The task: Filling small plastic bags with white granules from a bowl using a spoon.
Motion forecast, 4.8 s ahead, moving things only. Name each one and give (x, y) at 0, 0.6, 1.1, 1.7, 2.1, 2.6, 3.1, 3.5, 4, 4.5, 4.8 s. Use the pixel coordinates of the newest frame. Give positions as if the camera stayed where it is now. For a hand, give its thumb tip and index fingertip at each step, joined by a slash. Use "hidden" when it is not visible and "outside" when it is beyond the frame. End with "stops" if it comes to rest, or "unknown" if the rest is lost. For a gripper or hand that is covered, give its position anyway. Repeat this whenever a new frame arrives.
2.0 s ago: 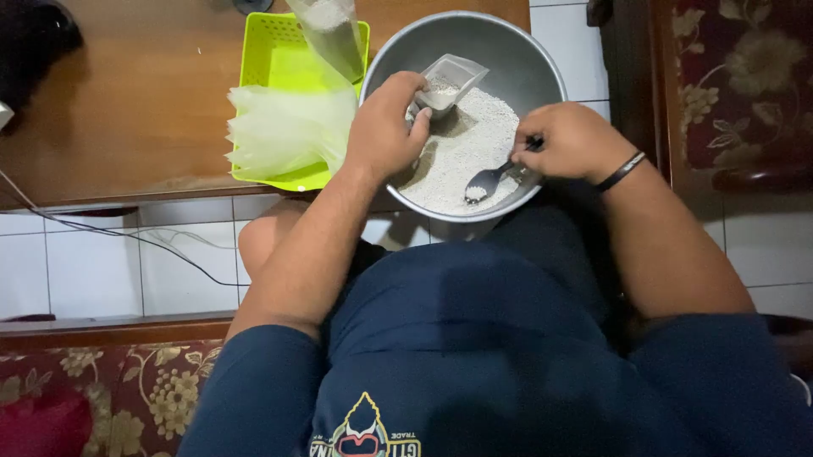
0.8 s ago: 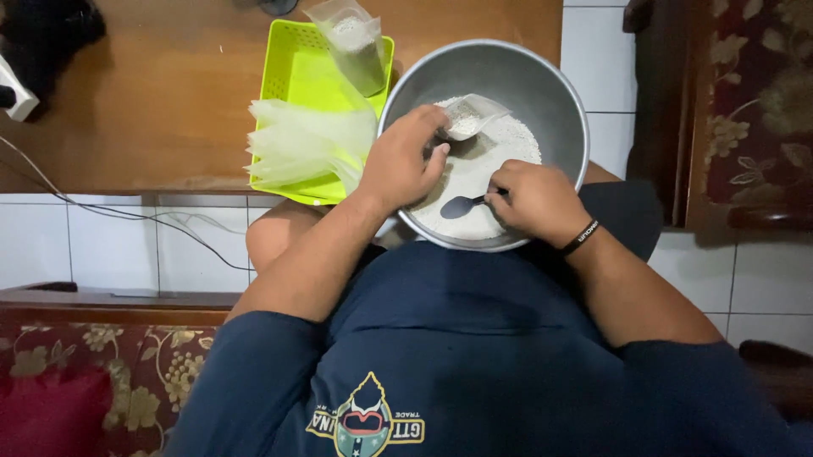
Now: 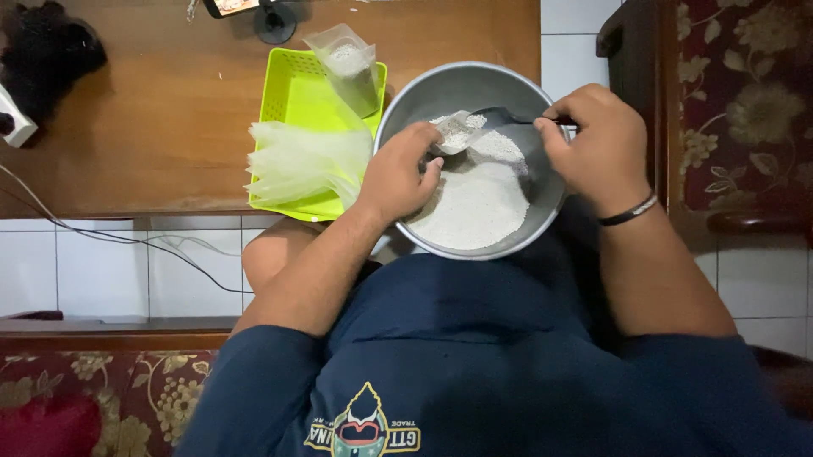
black plastic spoon: (511, 119) (465, 208) (471, 216) (506, 124) (472, 217) (496, 190) (508, 133) (469, 216) (505, 177) (517, 124) (490, 161)
right hand: (545, 118)/(549, 118) (488, 202)/(490, 199) (490, 205)/(493, 203) (542, 131)/(550, 130) (493, 212)/(495, 208) (523, 179)/(532, 182) (545, 134)/(553, 133) (490, 208)/(493, 208) (536, 165)/(537, 169) (547, 128)/(557, 128) (522, 162)/(528, 161)

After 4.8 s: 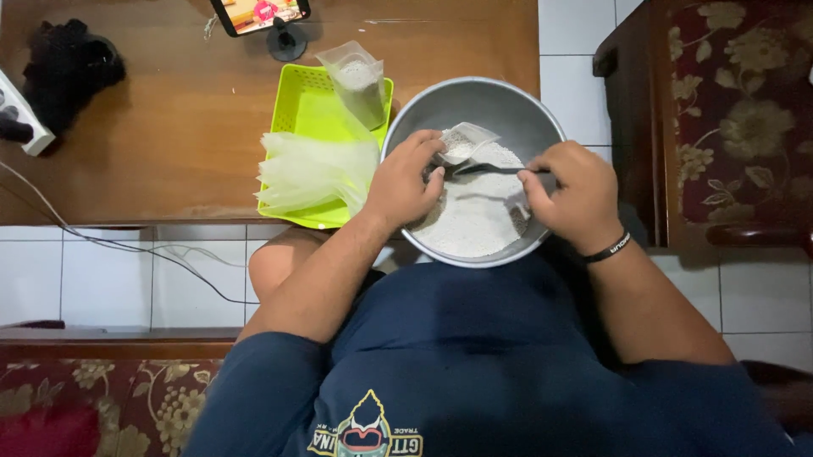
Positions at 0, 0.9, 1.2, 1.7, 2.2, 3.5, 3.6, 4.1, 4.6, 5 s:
black plastic spoon: (493, 169) (519, 147) (490, 149) (482, 144) (485, 146) (486, 148) (487, 147) (485, 147) (514, 182) (479, 221)
left hand: (441, 170)/(443, 150) (440, 168)/(445, 152) (439, 169)/(445, 150) (265, 44)/(263, 34) (278, 42)/(262, 10) (280, 34)/(281, 22) (310, 80)/(308, 66) (460, 172)/(469, 145) (452, 165)/(457, 138) (454, 164)/(457, 138)
right hand: (524, 170)/(529, 170) (547, 150)/(555, 150) (518, 157)/(521, 150) (515, 156)/(514, 152) (514, 157)/(513, 159) (514, 158)/(513, 158) (507, 153)/(510, 148) (511, 153)/(513, 147) (555, 178)/(556, 177) (505, 217)/(508, 214)

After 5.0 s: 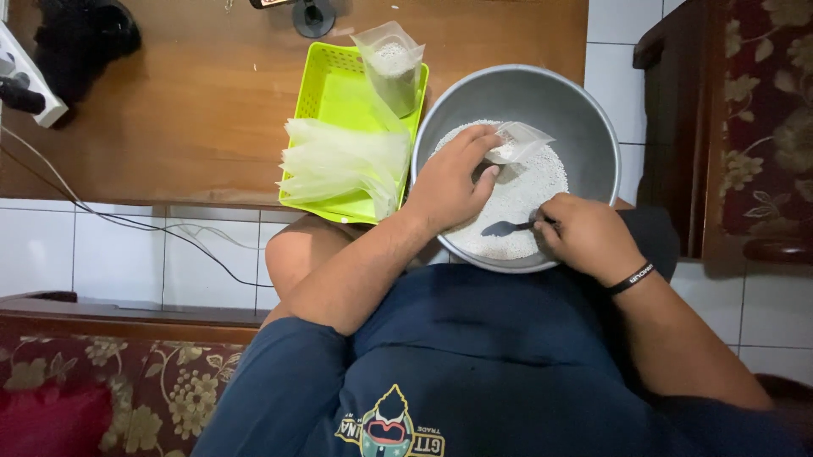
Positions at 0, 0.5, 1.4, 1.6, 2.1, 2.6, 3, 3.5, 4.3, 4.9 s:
black plastic spoon: (513, 227) (542, 209) (527, 222) (503, 233) (541, 209) (569, 158) (521, 234) (537, 225) (555, 199) (537, 224)
left hand: (495, 168)/(500, 140) (495, 171)/(501, 142) (493, 172)/(496, 154) (492, 172)/(497, 154) (492, 173)/(496, 156) (489, 176)/(496, 153) (492, 175)/(497, 156) (492, 175)/(496, 156) (493, 174)/(497, 156) (492, 173)/(493, 170)
right hand: (542, 226)/(545, 223) (582, 205)/(583, 201) (558, 218)/(556, 218) (530, 232)/(532, 232) (581, 205)/(581, 203) (611, 173)/(612, 170) (556, 235)/(554, 230) (571, 218)/(570, 218) (593, 201)/(593, 200) (576, 221)/(575, 222)

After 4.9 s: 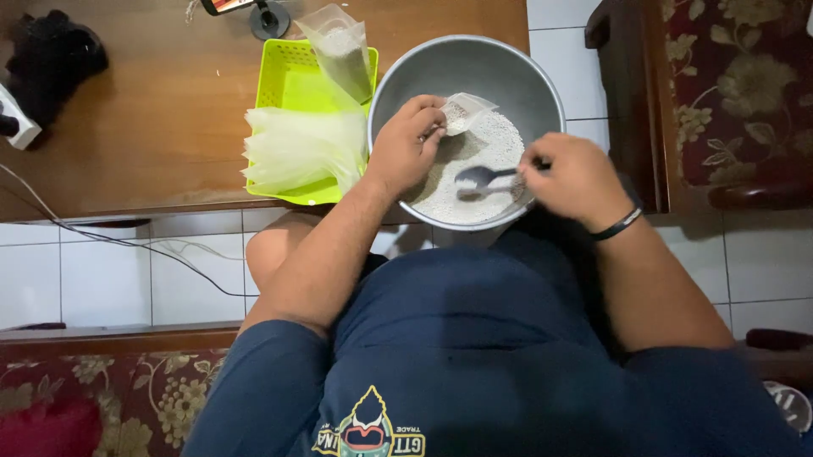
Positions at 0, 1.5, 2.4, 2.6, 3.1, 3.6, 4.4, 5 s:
black plastic spoon: (490, 174) (499, 144) (486, 114) (489, 113) (486, 107) (490, 116) (494, 114) (483, 116)
small clear plastic bag: (462, 114) (456, 112) (457, 116) (465, 115) (464, 108) (463, 114) (467, 117) (475, 129)
smartphone on black stand: (243, 5) (243, 5) (243, 5) outside outside (193, 67) (187, 120) (168, 135)
left hand: (441, 130)/(442, 127) (439, 126)/(440, 113) outside (275, 19)/outside outside (199, 97)/(163, 43) (197, 154)/(152, 96) (455, 163)/(469, 133)
right hand: (525, 164)/(526, 167) (533, 139)/(533, 139) (516, 124)/(512, 124) (513, 124)/(511, 117) (511, 113)/(508, 113) (518, 123)/(514, 123) (516, 121)/(515, 125) (501, 122)/(505, 121)

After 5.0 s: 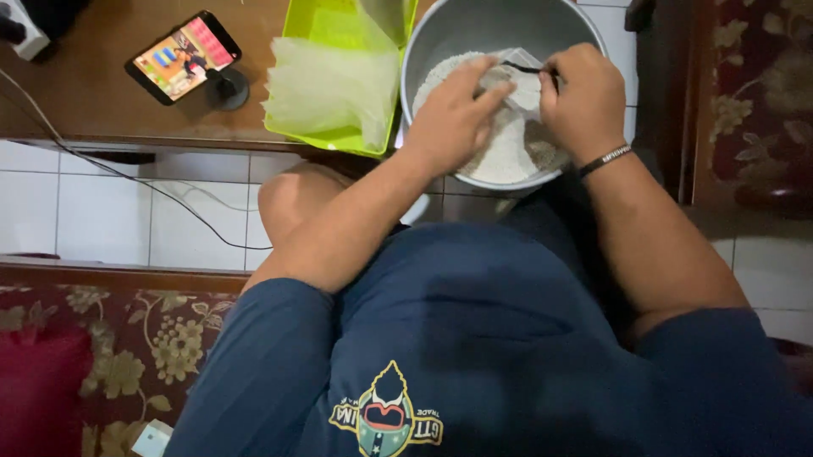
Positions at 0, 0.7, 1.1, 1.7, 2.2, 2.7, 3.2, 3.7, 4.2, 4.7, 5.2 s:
black plastic spoon: (525, 69) (518, 127) (504, 124) (501, 149) (528, 134) (536, 63) (516, 150) (525, 136) (534, 79) (525, 134) (495, 155)
small clear plastic bag: (516, 81) (496, 71) (490, 65) (490, 69) (485, 79) (493, 78) (483, 80) stops
left hand: (488, 117)/(509, 83) (472, 76)/(476, 66) (467, 76)/(471, 63) (471, 83)/(478, 60) (468, 79)/(466, 80) (469, 87)/(475, 72) (470, 91)/(474, 75) (470, 89)/(476, 69) (464, 103)/(471, 79) (456, 103)/(470, 73) (462, 105)/(470, 72)
right hand: (544, 77)/(548, 76) (552, 127)/(552, 128) (537, 126)/(537, 128) (527, 141)/(524, 139) (568, 119)/(566, 119) (576, 75)/(570, 74) (553, 143)/(554, 145) (568, 124)/(566, 129) (580, 75)/(577, 81) (563, 131)/(565, 130) (526, 147)/(531, 148)

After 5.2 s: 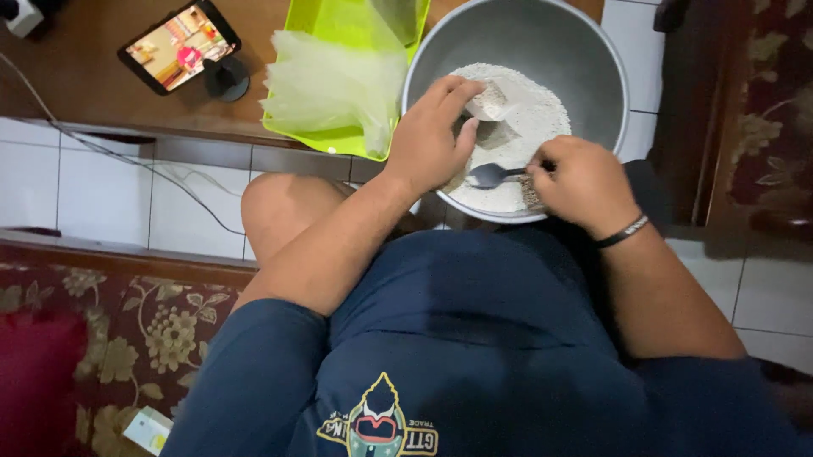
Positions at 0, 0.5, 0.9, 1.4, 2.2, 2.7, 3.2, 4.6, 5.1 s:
black plastic spoon: (502, 174) (565, 111) (554, 108) (503, 162) (493, 143) (497, 128) (495, 124) (487, 132) (483, 137)
small clear plastic bag: (488, 102) (493, 102) (488, 102) (491, 104) (474, 96) (478, 77) (473, 84) (464, 83) (465, 80)
left hand: (470, 123)/(481, 88) (473, 123)/(482, 89) (468, 123)/(482, 89) (471, 123)/(483, 88) (461, 117)/(466, 77) (460, 102)/(466, 61) (453, 117)/(461, 83) (423, 120)/(431, 84) (448, 77)/(437, 75)
right hand: (534, 169)/(540, 169) (617, 119)/(617, 122) (602, 117)/(603, 123) (532, 163)/(536, 160) (524, 143)/(527, 139) (531, 124)/(532, 122) (523, 126)/(518, 89) (518, 131)/(511, 90) (510, 136)/(508, 114)

